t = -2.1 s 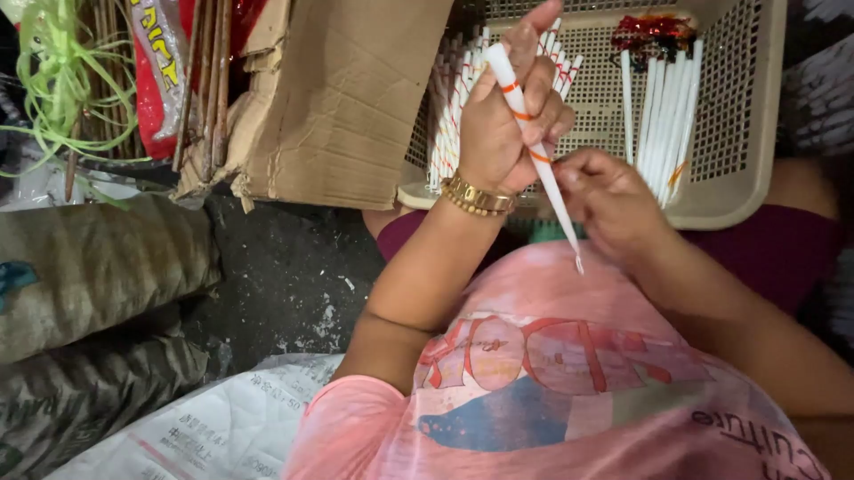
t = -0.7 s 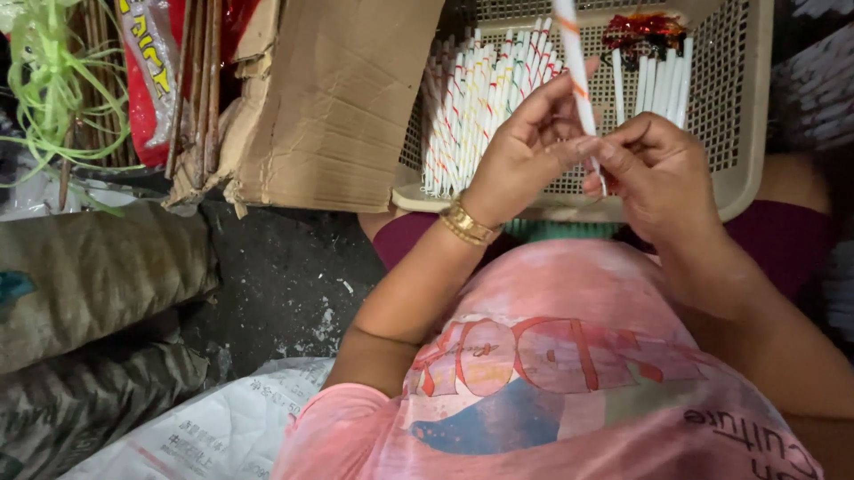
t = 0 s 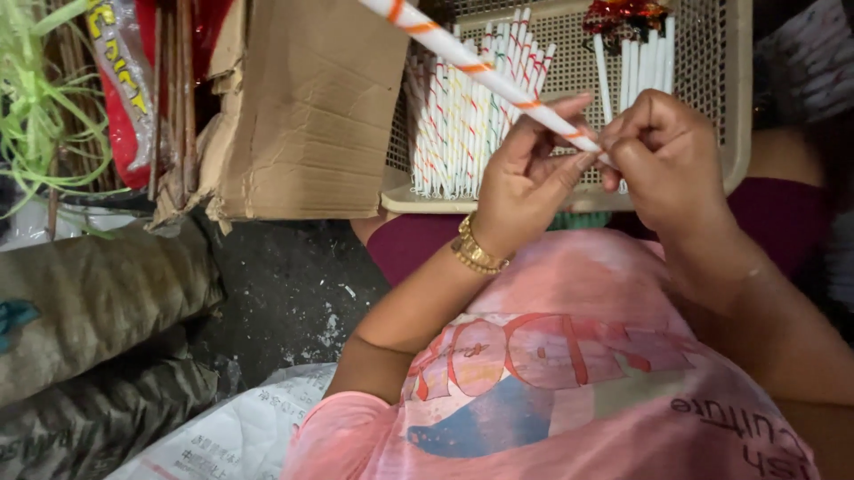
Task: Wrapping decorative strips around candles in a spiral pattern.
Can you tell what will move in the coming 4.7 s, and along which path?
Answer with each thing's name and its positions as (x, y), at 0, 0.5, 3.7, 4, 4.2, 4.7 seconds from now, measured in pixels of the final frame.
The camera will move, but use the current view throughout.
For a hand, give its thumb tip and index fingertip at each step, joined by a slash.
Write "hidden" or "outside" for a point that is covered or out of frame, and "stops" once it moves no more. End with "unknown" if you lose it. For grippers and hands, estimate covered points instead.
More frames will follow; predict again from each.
white taper candle: (478, 72) (443, 102) hidden hidden hidden hidden
white taper candle: (603, 83) (603, 83) (586, 84) (586, 101) (540, 119) (591, 116)
orange foil strip: (475, 69) (443, 102) hidden hidden hidden hidden
orange foil strip: hidden hidden hidden hidden (759, 130) (651, 138)
left hand: (589, 157)/(583, 101) (569, 154)/(544, 109) (573, 134)/(579, 130) (578, 135)/(581, 104) (545, 128)/(569, 73) (594, 126)/(608, 85)
right hand: (618, 145)/(626, 152) (585, 155)/(605, 172) unknown

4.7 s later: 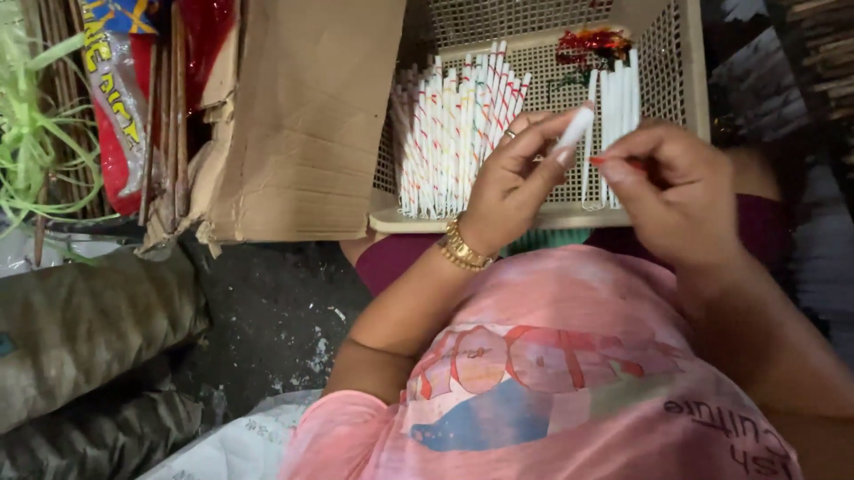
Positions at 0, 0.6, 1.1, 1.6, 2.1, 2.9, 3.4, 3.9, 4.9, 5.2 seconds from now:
white taper candle: (566, 144) (573, 186) (585, 169) (564, 169) (575, 188) (588, 180) (560, 204) (562, 190) (530, 127) (516, 111)
orange foil strip: (621, 164) (634, 159) (643, 154) (613, 148) (611, 153) (619, 161) (611, 149) (602, 151) (526, 109) (516, 111)
left hand: (568, 154)/(579, 116) (588, 171)/(594, 132) (602, 186)/(612, 126) (583, 154)/(593, 107) (596, 170)/(606, 133) (609, 188)/(625, 139) (594, 174)/(612, 127) (586, 164)/(610, 120) (530, 131)/(526, 102) (538, 150)/(524, 106)
right hand: (608, 160)/(610, 161) (604, 152)/(620, 146) (599, 157)/(630, 153) (617, 149)/(628, 148) (608, 147)/(625, 143) (614, 163)/(645, 160) (627, 149)/(631, 154) (616, 156)/(619, 157) (545, 172)/(549, 172) (536, 180)/(542, 180)

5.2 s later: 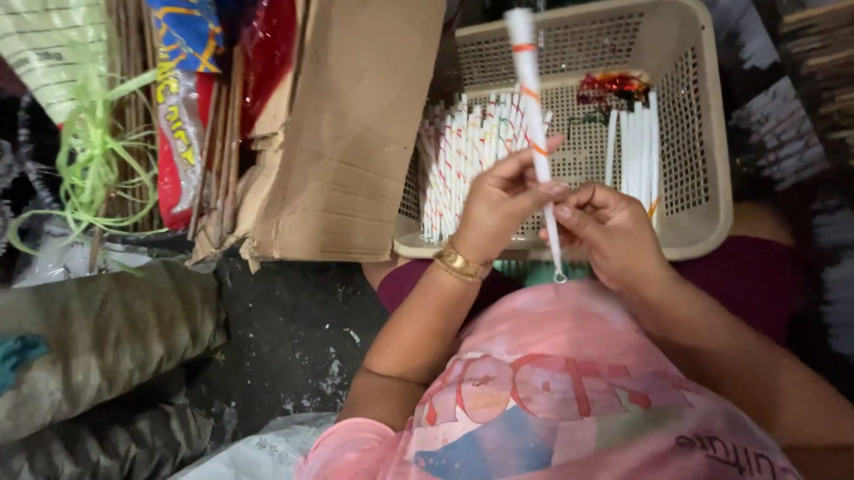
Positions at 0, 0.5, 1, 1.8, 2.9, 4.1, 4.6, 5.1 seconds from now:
white taper candle: (539, 147) (543, 145) (516, 136) (461, 140) (471, 151) (469, 126) hidden hidden
white taper candle: (610, 153) (610, 153) (610, 153) (610, 153) (610, 153) (610, 153) (610, 153) (623, 129)
orange foil strip: (539, 147) (547, 159) (519, 140) (461, 140) (471, 151) (469, 126) hidden hidden
left hand: (559, 183)/(547, 142) (552, 182)/(551, 140) (572, 204)/(557, 142) (562, 208)/(535, 145) (567, 209)/(536, 148) (501, 185)/(493, 161) (619, 203)/(620, 191) (584, 188)/(587, 160)
right hand: (557, 210)/(563, 211) (563, 211)/(568, 210) (586, 202)/(587, 205) (582, 215)/(596, 222) (581, 222)/(593, 228) unknown

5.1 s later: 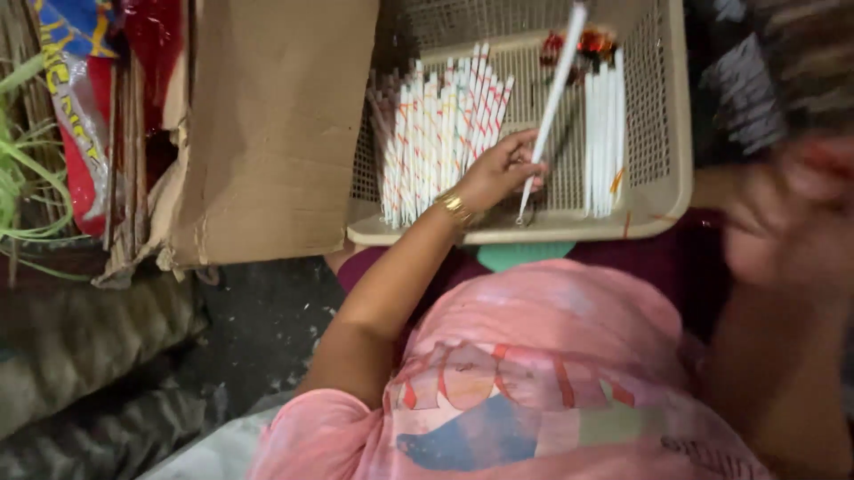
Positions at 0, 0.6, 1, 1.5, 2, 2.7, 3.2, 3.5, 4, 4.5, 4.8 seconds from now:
white taper candle: (551, 112) (559, 167) (582, 181) (558, 216) (542, 212) (539, 220) (533, 155) (525, 145) (560, 77) (552, 32) (537, 21)
orange foil strip: hidden (610, 182) (634, 182) (632, 190) (599, 163) (593, 160) (550, 134) (527, 153) (556, 68) (553, 41) (541, 41)
left hand: (538, 165)/(542, 133) (564, 178)/(570, 133) (581, 186)/(592, 153) (577, 185)/(590, 166) (563, 174)/(585, 134) (565, 172)/(591, 140) (526, 90)/(563, 69) (516, 61)/(540, 40) (558, 79)/(559, 52) (560, 72)/(551, 29) (543, 65)/(537, 24)

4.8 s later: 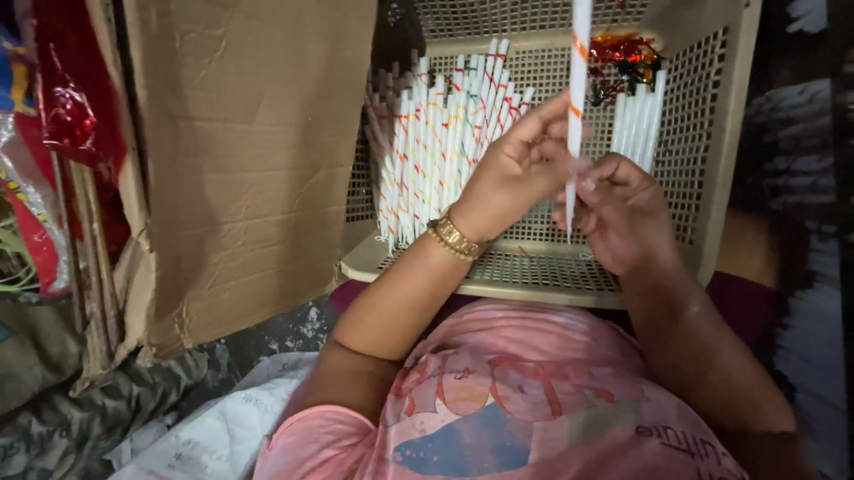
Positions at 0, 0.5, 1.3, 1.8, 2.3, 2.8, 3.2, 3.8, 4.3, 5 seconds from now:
white taper candle: (576, 107) (546, 79) (463, 92) (434, 118) (433, 132) (432, 149) (439, 149) hidden hidden hidden
white taper candle: hidden hidden hidden hidden hidden hidden (616, 159) (616, 159) (606, 152) (595, 152)
orange foil strip: (576, 109) (546, 79) (463, 92) (445, 126) (433, 132) (437, 152) (445, 155) hidden hidden hidden
left hand: (576, 160)/(575, 99) (566, 155)/(560, 91) (561, 185)/(542, 111) (556, 213)/(541, 142) (549, 215)/(528, 144) (538, 225)/(545, 195) (549, 247)/(552, 221) (454, 210)/(449, 194) (593, 196)/(612, 181) (592, 172)/(590, 159)
right hand: (581, 182)/(581, 188) (580, 171)/(583, 170) (598, 181)/(612, 193) (573, 203)/(587, 212) (566, 214)/(581, 226) (573, 217)/(586, 226) (565, 239)/(579, 255) (551, 313)/(544, 294) (692, 249)/(700, 238) (643, 211)/(647, 214)

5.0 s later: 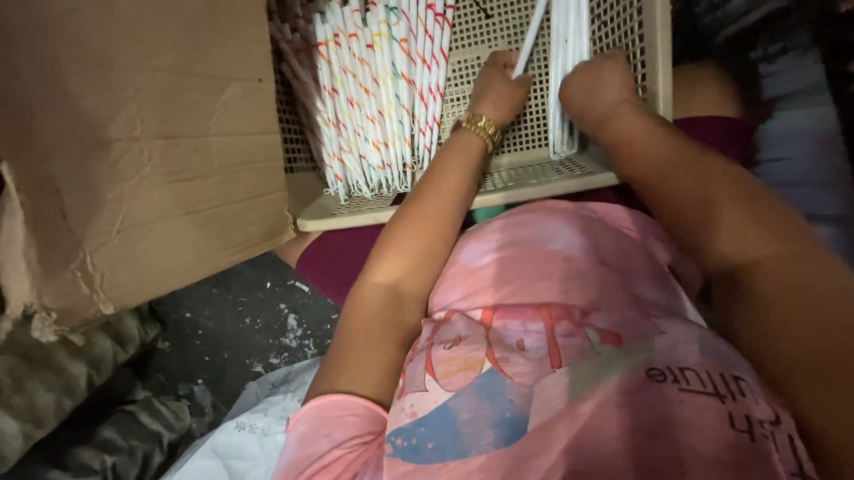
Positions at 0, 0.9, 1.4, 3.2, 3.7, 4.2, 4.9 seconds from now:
white taper candle: (526, 53) (554, 74) (540, 84) (475, 108) (429, 100) (526, 120) (534, 128)
yellow foil strip: hidden (582, 123) hidden hidden hidden hidden (596, 168)
left hand: (528, 72)/(523, 61) (575, 128)/(581, 120) (535, 146)/(539, 148) (463, 168)/(473, 165) (415, 162)/(422, 161) (500, 174)/(493, 185) (499, 180)/(504, 184)
right hand: (587, 105)/(592, 108) (601, 138)/(604, 132) (657, 121)/(653, 97) (707, 111)/(712, 151) unknown

